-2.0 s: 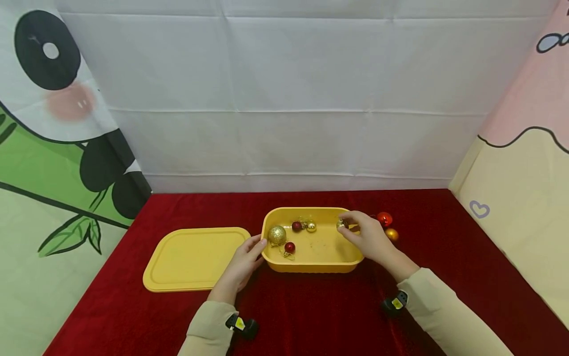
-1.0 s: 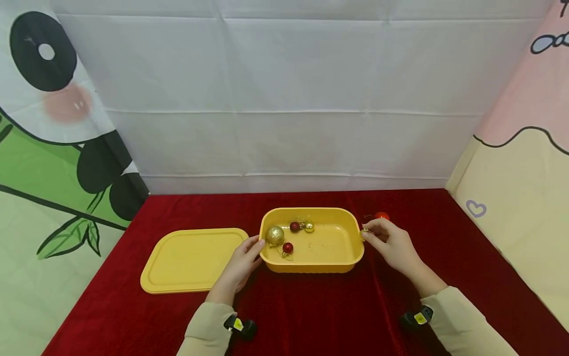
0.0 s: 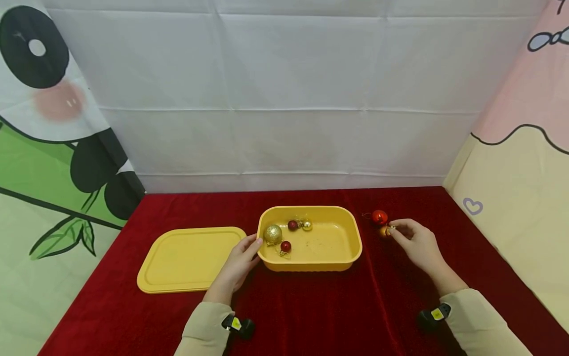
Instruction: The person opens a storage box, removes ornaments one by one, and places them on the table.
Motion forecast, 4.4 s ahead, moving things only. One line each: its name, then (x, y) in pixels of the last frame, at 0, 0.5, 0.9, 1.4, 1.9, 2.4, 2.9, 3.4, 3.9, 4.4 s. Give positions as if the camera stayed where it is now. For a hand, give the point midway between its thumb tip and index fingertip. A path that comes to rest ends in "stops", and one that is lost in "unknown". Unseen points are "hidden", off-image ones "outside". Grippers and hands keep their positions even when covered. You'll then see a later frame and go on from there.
right hand: (381, 227) (388, 222) (388, 223) (388, 227) (391, 224) (381, 222) (365, 219) (348, 219) (334, 220) (319, 222)

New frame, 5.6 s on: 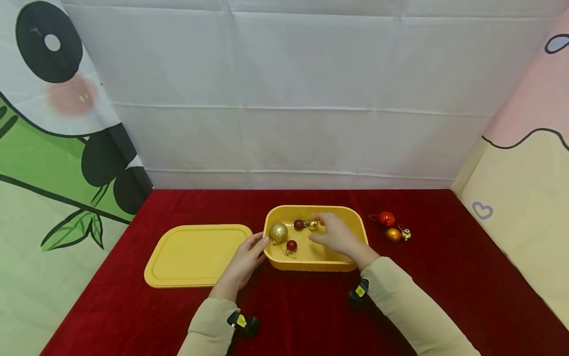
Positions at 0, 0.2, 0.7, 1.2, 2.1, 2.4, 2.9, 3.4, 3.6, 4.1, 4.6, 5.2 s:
small shiny gold ornament: (313, 225) (313, 225) (312, 224) (311, 230) (321, 229) (330, 228) (340, 228) (357, 229) (362, 230) (374, 234) (390, 234) (405, 234)
right hand: (302, 226) (300, 228) (299, 228) (301, 234) (311, 226) (319, 225) (333, 224) (350, 222) (356, 222) (371, 223) (382, 233) (396, 234)

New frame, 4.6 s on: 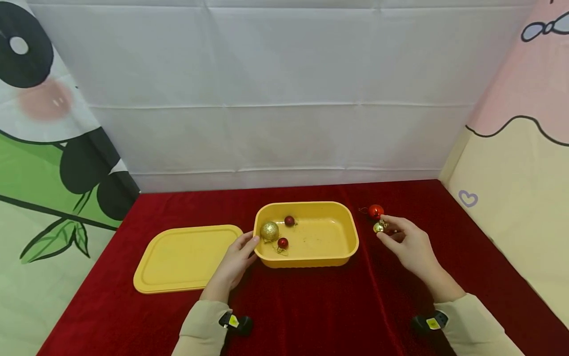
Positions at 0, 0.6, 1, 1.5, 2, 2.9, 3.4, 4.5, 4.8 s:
small shiny gold ornament: (379, 227) (393, 226) (397, 228) (389, 237) (387, 237) hidden hidden (381, 237) (381, 237)
right hand: (371, 226) (385, 226) (388, 227) (385, 232) (385, 229) (363, 224) (346, 223) (307, 231) (299, 232)

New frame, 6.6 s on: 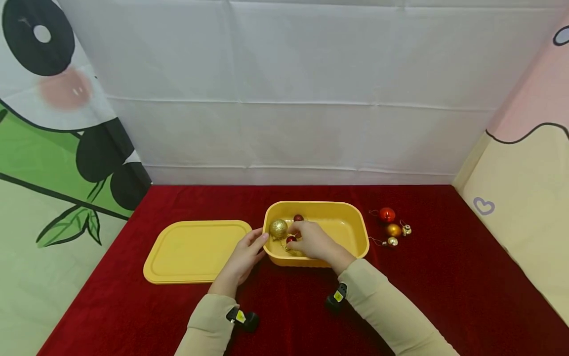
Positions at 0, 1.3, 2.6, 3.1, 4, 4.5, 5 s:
small dark red ornament: (292, 240) (296, 237) (325, 230) (337, 228) (349, 231) (370, 230) (384, 234)
right hand: (279, 240) (284, 236) (314, 219) (329, 218) (342, 215) (361, 219) (375, 226)

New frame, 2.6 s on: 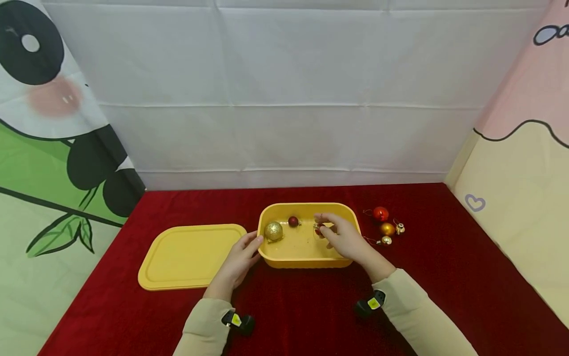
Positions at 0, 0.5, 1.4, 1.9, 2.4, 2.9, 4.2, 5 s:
small dark red ornament: (320, 230) (332, 228) (343, 231) (364, 229) (378, 233) (395, 233) (399, 239) hidden
right hand: (309, 220) (324, 218) (336, 215) (355, 219) (369, 225) (387, 226) (392, 236) (388, 226)

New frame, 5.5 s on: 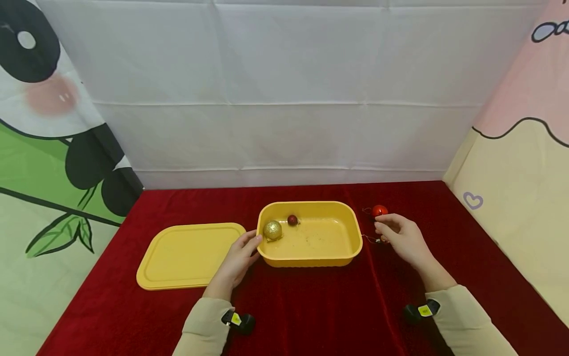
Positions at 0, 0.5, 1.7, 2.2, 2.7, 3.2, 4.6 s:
large glittery gold ornament: (272, 230) (272, 230) (272, 230) (272, 230) (272, 230) (275, 234) (294, 232)
right hand: (366, 222) (346, 221) (287, 231) (274, 232) (265, 233) (263, 234) (283, 230)

